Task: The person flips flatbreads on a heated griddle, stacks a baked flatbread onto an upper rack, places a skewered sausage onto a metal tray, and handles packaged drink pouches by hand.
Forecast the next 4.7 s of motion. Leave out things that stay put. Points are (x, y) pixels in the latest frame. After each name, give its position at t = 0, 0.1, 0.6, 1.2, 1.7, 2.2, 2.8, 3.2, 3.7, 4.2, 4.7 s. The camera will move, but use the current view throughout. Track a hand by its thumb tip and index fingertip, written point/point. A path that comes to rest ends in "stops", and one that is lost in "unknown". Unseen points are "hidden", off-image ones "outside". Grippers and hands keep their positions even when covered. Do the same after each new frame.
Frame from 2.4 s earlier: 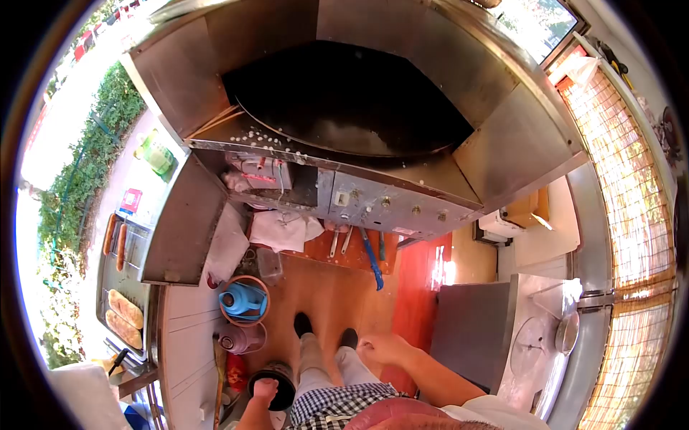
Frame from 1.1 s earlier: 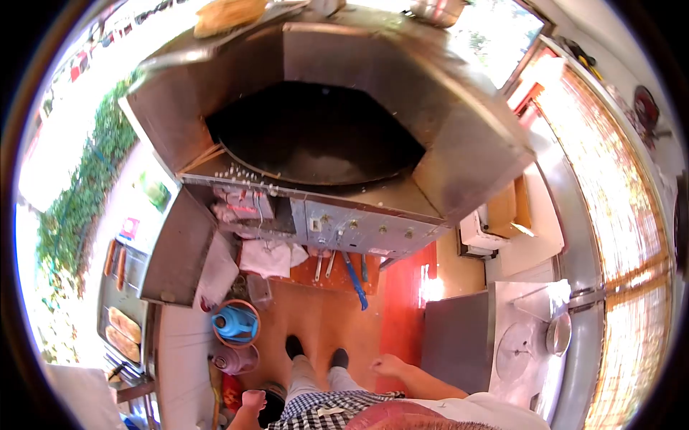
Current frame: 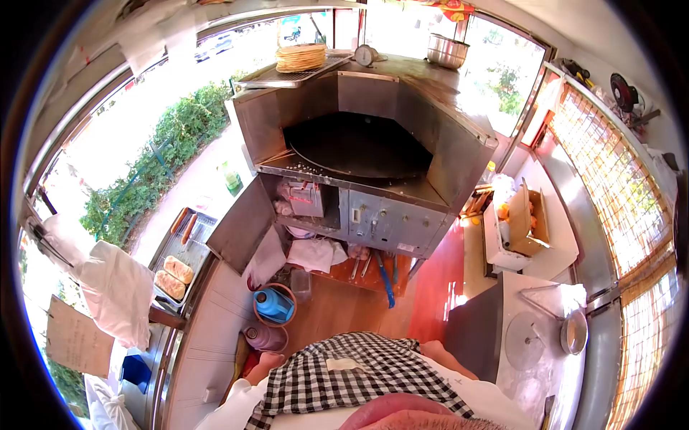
left hand: (282, 356)/(282, 360) (279, 354)/(279, 358) (247, 382)/(249, 384) (276, 418)/(280, 420) outside outside outside (276, 426)/(278, 427) (279, 415)/(280, 415) (283, 403)/(283, 404) (287, 397)/(288, 399)
right hand: (418, 350)/(418, 354) (413, 351)/(414, 357) (374, 346)/(375, 352) (376, 334)/(368, 333) (370, 334)/(374, 333) (347, 351)/(354, 356) (363, 362)/(367, 366) (368, 351)/(373, 356) (382, 347)/(387, 352) (388, 340)/(391, 345) (399, 335)/(399, 341)

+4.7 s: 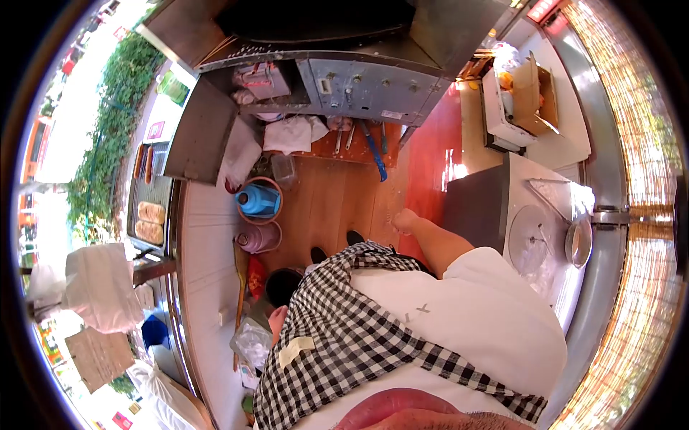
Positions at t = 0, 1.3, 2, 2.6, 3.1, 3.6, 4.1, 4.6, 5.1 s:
left hand: (285, 307)/(287, 308) (257, 271)/(260, 272) (263, 290)/(263, 290) (272, 305)/(274, 306) (296, 324)/(299, 325) (289, 330)/(292, 331) (298, 352)/(301, 352) (299, 364)/(300, 363) (285, 352)/(289, 351)
right hand: (390, 223)/(392, 230) (393, 251)/(394, 260) (385, 231)/(388, 241) (385, 229)/(389, 235) (385, 231)/(389, 235) (374, 237)/(379, 242) (358, 261)/(362, 266) (341, 266)/(348, 271) (354, 241)/(361, 246)

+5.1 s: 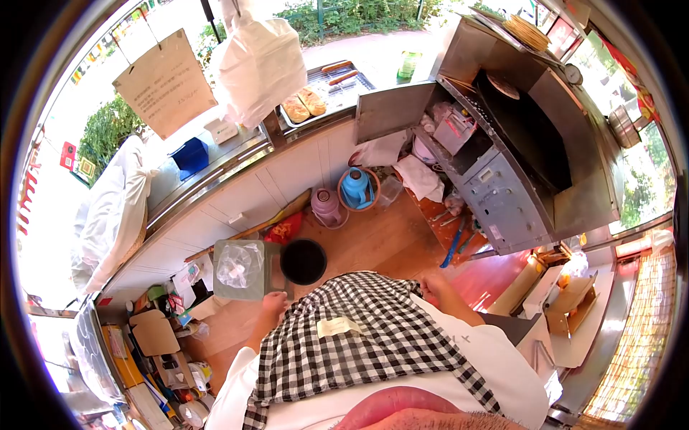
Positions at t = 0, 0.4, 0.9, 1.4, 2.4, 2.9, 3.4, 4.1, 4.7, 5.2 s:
left hand: (287, 292)/(287, 296) (295, 292)/(295, 295) (297, 293)/(297, 296) (299, 292)/(300, 296) (306, 283)/(304, 286) (305, 287)/(304, 290) (302, 287)/(302, 290) (298, 290)/(298, 294) stops

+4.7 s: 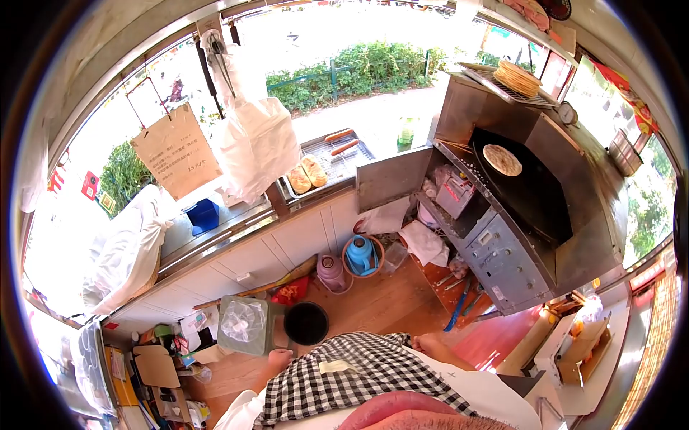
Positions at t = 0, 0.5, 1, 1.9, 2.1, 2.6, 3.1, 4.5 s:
left hand: (292, 352)/(293, 355) (293, 354)/(293, 357) (295, 351)/(294, 354) (317, 337)/(315, 339) (320, 335)/(317, 337) (327, 330)/(325, 332) (325, 330)/(323, 332) (455, 203)/(454, 199)
right hand: (413, 340)/(414, 345) (413, 337)/(413, 343) (416, 334)/(416, 341) (434, 347)/(433, 354) (433, 346)/(431, 355) (443, 341)/(440, 351) (442, 342)/(441, 349) (462, 329)/(458, 334)

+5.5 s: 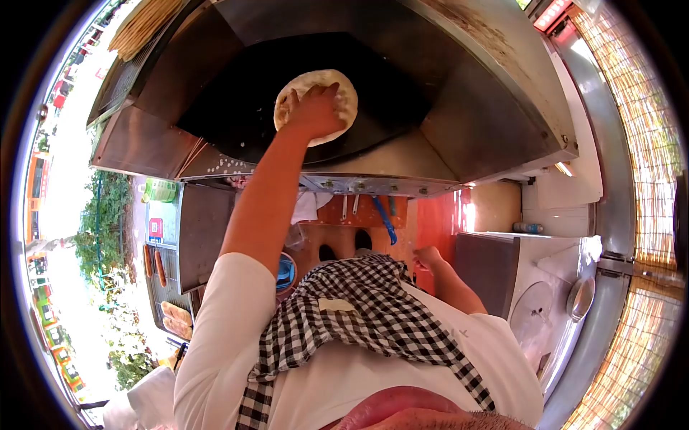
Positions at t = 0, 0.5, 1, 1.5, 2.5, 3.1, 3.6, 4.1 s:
round flatbread: (315, 106) (296, 110) (310, 112) (315, 124) stops
left hand: (340, 122)/(339, 92) (314, 134)/(318, 113) (294, 146)/(300, 131) (312, 161)/(307, 142) (269, 306)/(262, 298) (288, 358)/(287, 357) (287, 360)/(288, 359) (293, 354)/(295, 354)
right hand: (413, 251)/(413, 257) (409, 243)/(411, 250) (408, 244)/(409, 251) (409, 235)/(411, 242) (392, 260)/(395, 265) (347, 276)/(352, 280) (188, 264)/(187, 254) (134, 207)/(137, 185)

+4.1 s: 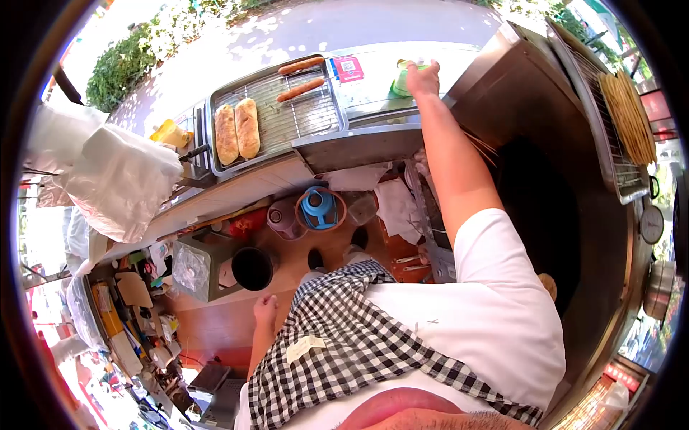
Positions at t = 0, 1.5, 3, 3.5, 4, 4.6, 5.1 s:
green drink pouch: (407, 78) (365, 164) (369, 169) (370, 168) stops
left hand: (274, 297)/(272, 295) (297, 221)/(301, 189) (304, 220)/(325, 204) (304, 211)/(332, 201) (307, 212)/(335, 204) (313, 223)/(330, 199) (307, 215)/(331, 199)
right hand: (412, 63)/(437, 63) (382, 166)/(381, 133) (395, 154)/(398, 123) (395, 149)/(396, 123) (399, 151)/(400, 128) (394, 167)/(394, 147) (400, 167)/(393, 153)

